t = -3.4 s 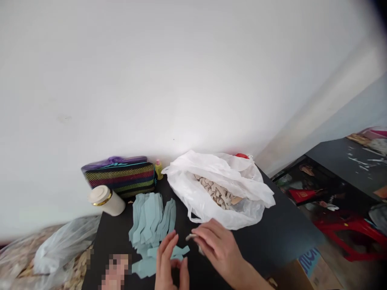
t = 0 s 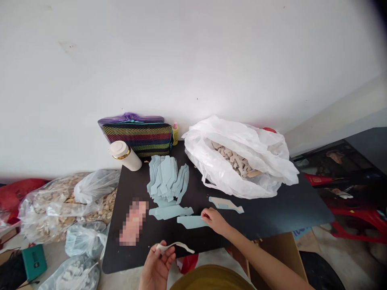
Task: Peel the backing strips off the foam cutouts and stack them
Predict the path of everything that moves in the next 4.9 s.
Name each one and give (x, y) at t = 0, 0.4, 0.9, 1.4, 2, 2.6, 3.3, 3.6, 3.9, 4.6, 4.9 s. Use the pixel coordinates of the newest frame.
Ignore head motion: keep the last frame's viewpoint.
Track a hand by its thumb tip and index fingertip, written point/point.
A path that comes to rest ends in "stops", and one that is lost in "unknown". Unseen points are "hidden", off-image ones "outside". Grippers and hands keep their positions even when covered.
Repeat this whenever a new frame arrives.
beige adhesive strip: (177, 244) (182, 237) (191, 230) (198, 230) (198, 218) (198, 217) (198, 216) (198, 216) (201, 216) (204, 216) (205, 217)
left hand: (161, 247)/(159, 247) (165, 243)/(164, 240) (175, 235)/(174, 233) (181, 228)/(179, 233) (184, 220)/(183, 224) (183, 219)/(184, 224) (183, 218)/(183, 224) (184, 218)/(182, 225) (187, 220)/(190, 220) (197, 215)/(191, 216) (197, 217)/(198, 218)
right hand: (203, 217)/(202, 220) (204, 223)/(200, 221) (209, 237)/(209, 238) (215, 229)/(215, 231) (214, 217)/(215, 211) (214, 218)/(214, 211) (214, 219)/(214, 213) (214, 219)/(213, 212) (215, 219)/(213, 212) (216, 222)/(213, 214) (217, 221)/(216, 214)

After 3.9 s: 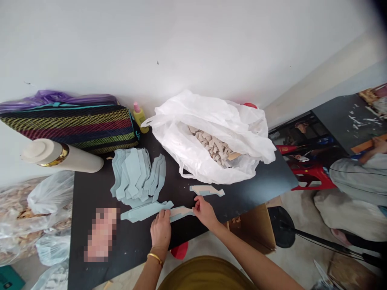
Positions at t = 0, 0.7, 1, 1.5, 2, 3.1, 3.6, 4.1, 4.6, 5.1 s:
beige adhesive strip: (180, 211) (184, 209) (186, 210) (176, 212) (174, 221) (210, 198) stops
light blue foam cutout: (178, 217) (178, 217) (178, 217) (176, 217) (177, 221) (206, 197) stops
beige adhesive strip: hidden hidden hidden hidden hidden hidden hidden (225, 177) (172, 241) (166, 244)
light blue foam cutout: (146, 212) (146, 212) (146, 212) (146, 212) (146, 212) (155, 207) (165, 213) (178, 221) stops
left hand: (165, 218)/(169, 215) (177, 210)/(171, 211) (177, 212)/(179, 211) (167, 218)/(171, 214) (164, 223)/(166, 216) (144, 218)/(149, 207) unknown
right hand: (196, 208)/(194, 201) (197, 211)/(194, 203) (198, 209)/(197, 203) (186, 215)/(182, 210) (190, 217)/(187, 218) (181, 215)/(175, 218) (222, 148)/(219, 146) (213, 172)/(208, 173) (175, 232)/(171, 240) (170, 243)/(166, 252)

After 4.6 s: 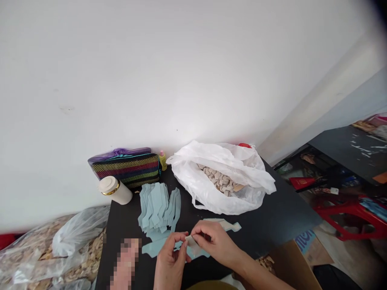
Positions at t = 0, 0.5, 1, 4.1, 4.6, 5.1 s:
beige adhesive strip: (192, 244) (188, 247) (189, 253) (179, 245) (184, 251) (181, 246)
left hand: (187, 240)/(187, 242) (184, 247)/(184, 250) (185, 256)/(184, 248) (160, 257)/(165, 258) (163, 258)/(167, 254) (165, 257)/(168, 259)
right hand: (194, 236)/(192, 242) (191, 243)/(189, 251) (191, 249)/(192, 256) (222, 223)/(222, 228) (223, 253)/(217, 251) (199, 247)/(196, 251)

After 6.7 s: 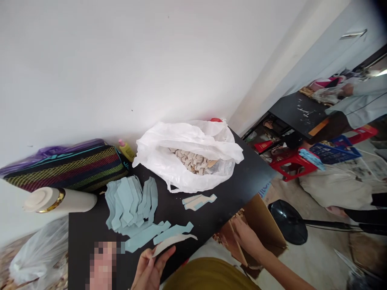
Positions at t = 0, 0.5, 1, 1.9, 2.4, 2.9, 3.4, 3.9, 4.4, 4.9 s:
beige adhesive strip: (174, 239) (173, 239) (172, 239) (170, 241) (171, 233) (172, 234) (173, 232) stops
left hand: (151, 256)/(151, 256) (154, 257)/(156, 258) (156, 262)/(155, 261) (151, 258)/(149, 265) (154, 241)/(155, 244) (156, 240)/(157, 243) (156, 239)/(157, 242) (157, 239)/(158, 242) (156, 239)/(157, 242) (159, 239)/(160, 234)

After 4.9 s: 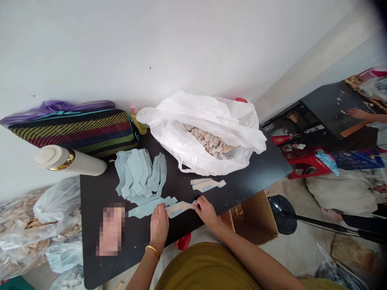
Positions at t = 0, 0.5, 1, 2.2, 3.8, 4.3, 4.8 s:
beige adhesive strip: (180, 206) (184, 206) (184, 204) (184, 204) (189, 204) (212, 190) (212, 190)
light blue foam cutout: (177, 213) (177, 213) (177, 213) (183, 208) (191, 208) (209, 193) (209, 193)
light blue foam cutout: (149, 208) (149, 208) (149, 208) (149, 208) (161, 206) (166, 211) (176, 221)
left hand: (165, 211)/(167, 207) (175, 211)/(177, 206) (175, 209)/(175, 205) (175, 207)/(176, 204) (155, 214)/(157, 205) unknown
right hand: (196, 204)/(197, 208) (196, 203)/(196, 207) (196, 200)/(199, 205) (196, 203)/(199, 204) (202, 201)/(197, 201) (234, 152)/(228, 150) (226, 170)/(223, 170)

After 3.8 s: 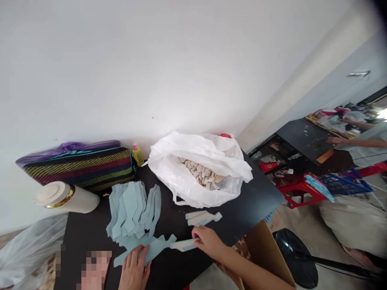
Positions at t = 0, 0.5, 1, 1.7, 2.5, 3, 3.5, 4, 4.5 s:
beige adhesive strip: (184, 243) (207, 224) stops
light blue foam cutout: (187, 248) (205, 228) stops
beige adhesive strip: hidden hidden (212, 208) (172, 270) outside outside (169, 285) (173, 270) (173, 252)
light blue foam cutout: (154, 248) (160, 253) (170, 262) stops
tan backing paper: hidden hidden hidden hidden (172, 277) (181, 260) hidden hidden hidden
right hand: (198, 239)/(193, 239) (225, 182)/(219, 180) (214, 201)/(212, 201) (178, 265)/(178, 273) (172, 282)/(175, 283) (182, 225)/(186, 235) (226, 250)/(226, 250) (196, 258)/(197, 266) (191, 244)/(193, 238)

